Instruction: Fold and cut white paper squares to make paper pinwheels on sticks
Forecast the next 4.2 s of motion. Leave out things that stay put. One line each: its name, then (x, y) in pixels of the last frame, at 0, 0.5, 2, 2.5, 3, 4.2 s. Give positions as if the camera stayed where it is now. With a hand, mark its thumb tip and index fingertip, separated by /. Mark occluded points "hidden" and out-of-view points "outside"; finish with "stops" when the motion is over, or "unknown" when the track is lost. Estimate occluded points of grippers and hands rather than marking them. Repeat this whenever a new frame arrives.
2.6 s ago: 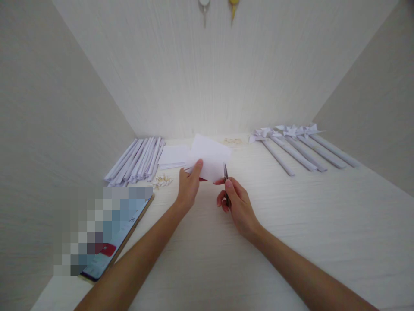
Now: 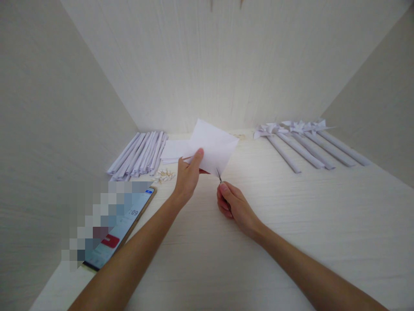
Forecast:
creased white paper square: (212, 146) (212, 146) (215, 151) (216, 152) stops
left hand: (204, 148)/(204, 149) (204, 149)/(205, 151) (207, 153)/(207, 155) (207, 154)/(209, 157) (208, 154)/(209, 157) (210, 156)/(211, 160)

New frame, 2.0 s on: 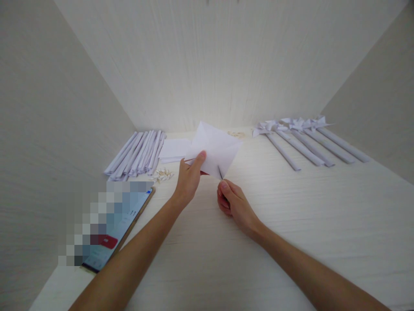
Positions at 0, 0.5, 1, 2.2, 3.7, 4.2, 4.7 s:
creased white paper square: (214, 149) (215, 150) (215, 150) (216, 153) (218, 155) (199, 143) (213, 163)
small metal scissors: (222, 179) (222, 179) (221, 179) (223, 178) (225, 177) (231, 178) (232, 172)
left hand: (206, 152)/(206, 154) (206, 152)/(208, 156) (207, 153)/(208, 156) (209, 155)/(210, 159) (211, 157)/(213, 160) (196, 146)/(194, 148) (209, 159)/(205, 162)
right hand: (219, 179)/(223, 196) (217, 180)/(224, 197) (217, 179)/(224, 196) (220, 178)/(226, 194) (221, 177)/(226, 193) (228, 173)/(227, 187) (229, 172)/(224, 178)

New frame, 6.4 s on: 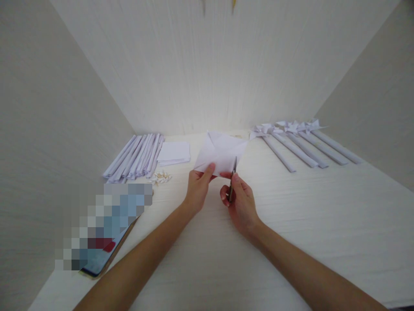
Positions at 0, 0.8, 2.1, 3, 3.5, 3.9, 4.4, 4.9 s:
creased white paper square: (221, 153) (207, 143) (210, 145) stops
small metal scissors: (233, 178) (222, 183) (220, 183) stops
left hand: (218, 163)/(221, 166) (201, 147)/(202, 149) (204, 149)/(204, 156) (206, 149)/(205, 155) (205, 149)/(205, 156) (206, 150)/(205, 156) (206, 151)/(206, 156) (211, 155)/(208, 157)
right hand: (234, 172)/(221, 176) (219, 181)/(215, 193) (217, 181)/(215, 193) (216, 180)/(220, 196) (216, 180)/(221, 197) stops

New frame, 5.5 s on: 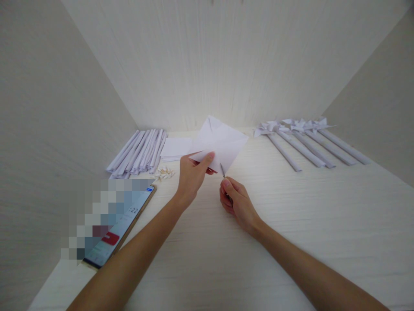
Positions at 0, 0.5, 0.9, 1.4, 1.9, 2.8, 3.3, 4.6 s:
creased white paper square: (218, 144) (221, 146) (220, 147) (221, 148) (221, 148) (225, 153) (227, 153) (220, 154)
small metal scissors: (224, 176) (226, 176) (226, 176) (227, 175) (227, 176) (229, 175) (229, 175) (234, 174)
left hand: (216, 152)/(214, 161) (217, 153)/(216, 163) (218, 153)/(216, 163) (220, 154)/(218, 164) (219, 155)/(218, 163) (224, 161)/(221, 169) (223, 160)/(221, 168) (214, 154)/(212, 154)
right hand: (222, 178)/(226, 194) (222, 177)/(226, 193) (223, 177)/(227, 193) (223, 176)/(227, 192) (223, 176)/(228, 191) (226, 175)/(229, 191) (225, 174)/(228, 191) (231, 172)/(222, 176)

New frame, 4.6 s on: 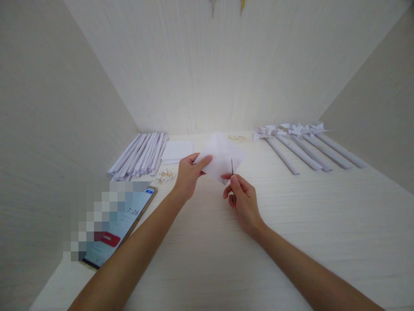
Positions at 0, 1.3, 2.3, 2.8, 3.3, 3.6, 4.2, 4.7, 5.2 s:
creased white paper square: (220, 157) (214, 143) stops
small metal scissors: (233, 177) (229, 183) (224, 183) stops
right hand: (230, 175)/(221, 179) (227, 178)/(218, 189) (222, 180)/(216, 192) (222, 181)/(215, 192) (221, 181)/(216, 191) (221, 181)/(216, 191) (221, 181)/(215, 191) (222, 181)/(219, 194) (221, 180)/(220, 195)

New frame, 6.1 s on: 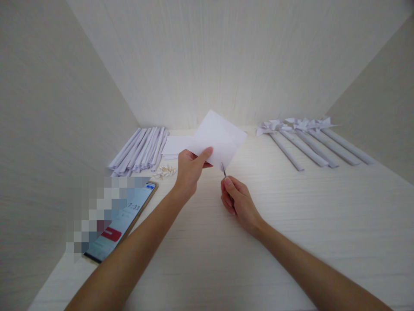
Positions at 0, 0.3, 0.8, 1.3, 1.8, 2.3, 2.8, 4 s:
left hand: (216, 147)/(213, 147) (216, 147)/(212, 147) (216, 147)/(212, 147) (216, 148)/(213, 147) (216, 148)/(212, 147) (216, 148)/(213, 151) (216, 149)/(212, 153) (218, 152)/(216, 159)

